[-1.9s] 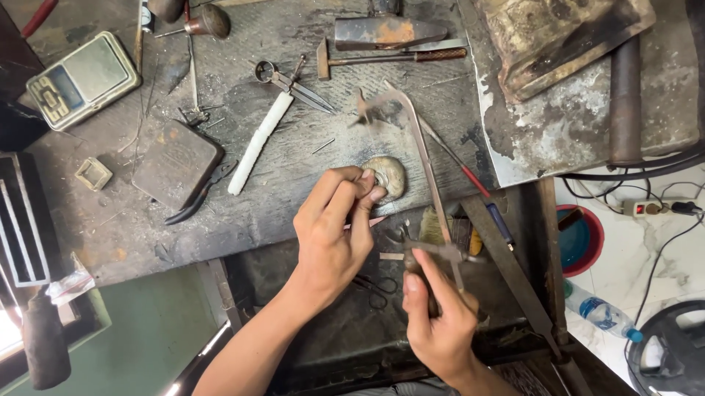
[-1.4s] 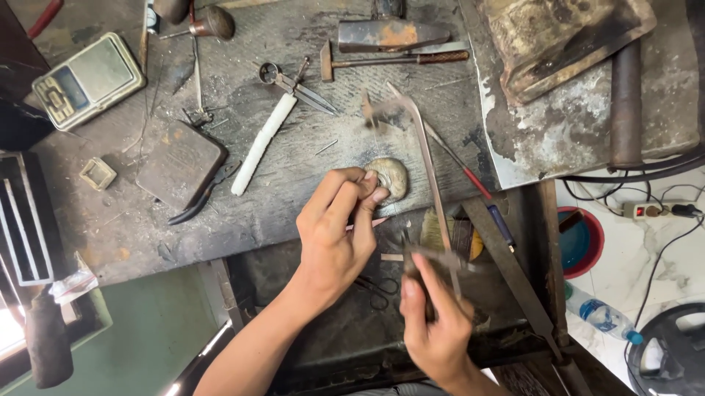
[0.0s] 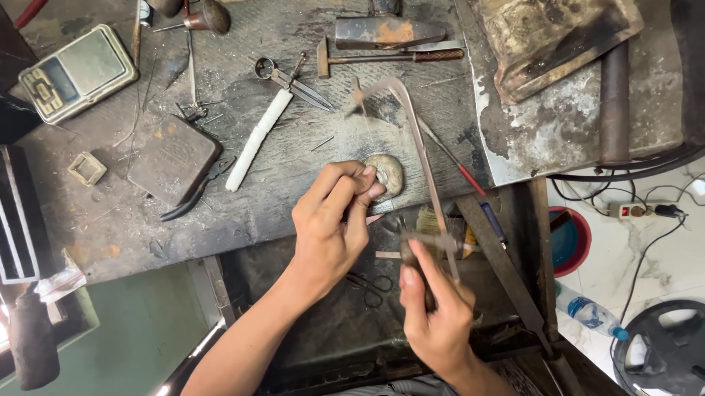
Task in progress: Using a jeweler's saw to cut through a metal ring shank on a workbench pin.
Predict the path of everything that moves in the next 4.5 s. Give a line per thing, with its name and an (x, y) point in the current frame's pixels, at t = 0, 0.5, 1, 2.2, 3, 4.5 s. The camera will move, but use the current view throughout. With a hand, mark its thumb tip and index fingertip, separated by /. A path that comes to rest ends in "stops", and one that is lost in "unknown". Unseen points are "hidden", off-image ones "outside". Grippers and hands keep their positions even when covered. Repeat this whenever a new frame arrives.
jeweler's saw: (427, 174) (434, 207) (439, 217) (434, 192) (432, 178) (472, 182)
left hand: (370, 180)/(368, 190) (371, 181)/(365, 196) (370, 179)/(365, 195) (372, 182)/(365, 194) (367, 186)/(378, 179) (380, 181)/(364, 185)
right hand: (408, 274)/(412, 244) (409, 301)/(418, 269) (415, 309)/(423, 282) (405, 286)/(412, 257) (423, 287)/(426, 252) (439, 285)/(449, 254)

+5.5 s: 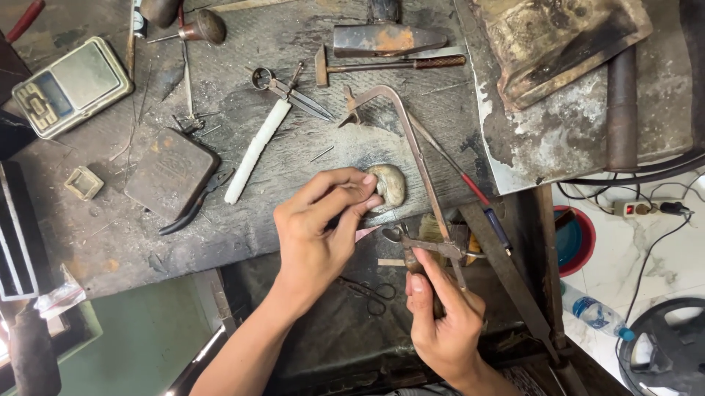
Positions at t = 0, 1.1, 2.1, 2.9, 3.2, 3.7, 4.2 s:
jeweler's saw: (424, 178) (431, 188) (432, 194) (430, 184) (453, 209) (433, 174) (431, 195)
right hand: (417, 280)/(418, 253) (419, 294)/(421, 265) (424, 299)/(426, 270) (422, 294)/(424, 262) (435, 313)/(437, 287) (418, 279)/(422, 248) (416, 302)/(420, 272)

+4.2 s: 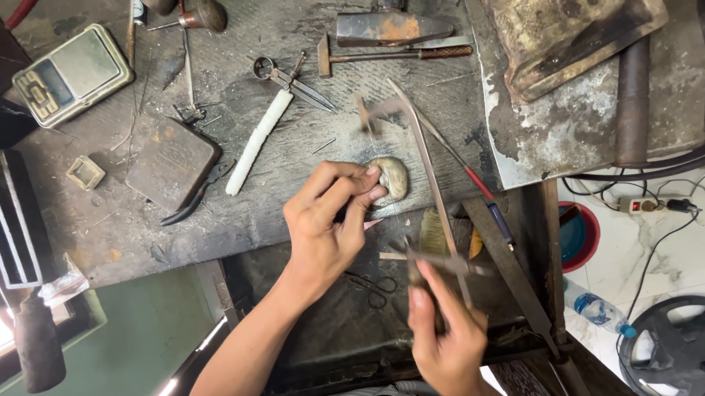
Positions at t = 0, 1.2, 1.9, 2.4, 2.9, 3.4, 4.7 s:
jeweler's saw: (433, 189) (435, 198) (429, 169) (432, 195) (438, 210) (431, 189) (439, 219)
right hand: (416, 297)/(421, 267) (414, 302)/(419, 273) (411, 278)/(413, 247) (410, 297)/(415, 269) (419, 312)/(425, 283) (411, 296)/(417, 266) (415, 317)/(424, 289)

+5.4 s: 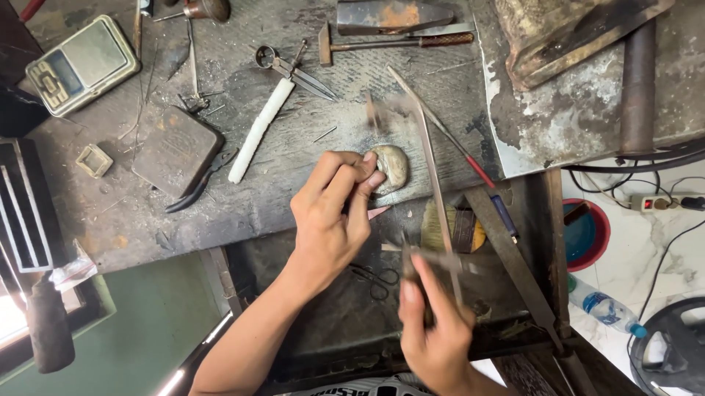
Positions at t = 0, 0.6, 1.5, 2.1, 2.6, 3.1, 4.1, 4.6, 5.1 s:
jeweler's saw: (435, 185) (433, 166) (435, 202) (425, 190) (430, 193) (520, 179) (516, 176) (507, 172) (507, 179)
small silver ring: (374, 167) (375, 168) (374, 167) (373, 167) (374, 167) (373, 165) (356, 172) (323, 176) (321, 177)
left hand: (373, 171)/(370, 180) (374, 170)/(368, 181) (369, 169)/(372, 173) (371, 167)/(371, 172) (371, 166)/(371, 173) (370, 168)/(368, 168) (354, 189)/(328, 153) (328, 186)/(319, 171) (385, 256)/(392, 238)
right hand: (409, 291)/(418, 261) (402, 269)/(406, 238) (410, 299)/(419, 273) (396, 286)/(408, 258) (404, 289)/(411, 262) (448, 266)/(461, 243) (447, 264)/(462, 243) (443, 264)/(456, 241) (435, 265)/(455, 244)

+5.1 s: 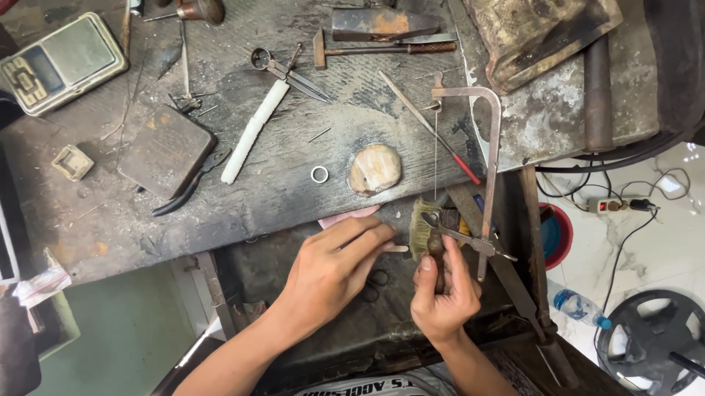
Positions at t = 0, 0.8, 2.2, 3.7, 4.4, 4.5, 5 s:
jeweler's saw: (491, 174) (492, 172) (415, 205) (427, 163) (420, 150) (419, 150) (410, 149)
small silver ring: (319, 174) (319, 174) (319, 174) (381, 176) (377, 169) stops
white wax stick: (253, 130) (253, 130) (363, 225) (256, 145) stops
left hand: (386, 247)/(391, 229) (357, 230)/(368, 215) (353, 239)/(367, 222) (385, 181)/(380, 169) (377, 170)/(376, 164) (377, 171)/(379, 160) (371, 172)/(376, 166)
right hand: (428, 259)/(446, 238) (428, 260)/(443, 238) (395, 278)/(406, 261) (416, 263)/(422, 238) (413, 250)/(417, 227) (411, 248)/(415, 226) (408, 245)/(409, 225)

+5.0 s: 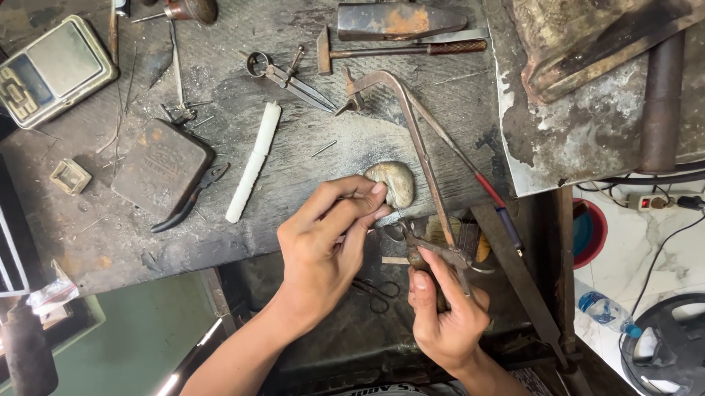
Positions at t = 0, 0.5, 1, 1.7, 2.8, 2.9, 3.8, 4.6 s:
jeweler's saw: (426, 168) (435, 190) (446, 215) (451, 216) (447, 213) (438, 191) (450, 217) (444, 209)
right hand: (419, 278)/(422, 253) (424, 296)/(428, 271) (449, 320)/(450, 300) (456, 323)/(455, 300) (455, 326)/(456, 299) (445, 309)/(447, 279) (450, 328)/(453, 299) (445, 323)/(447, 295)

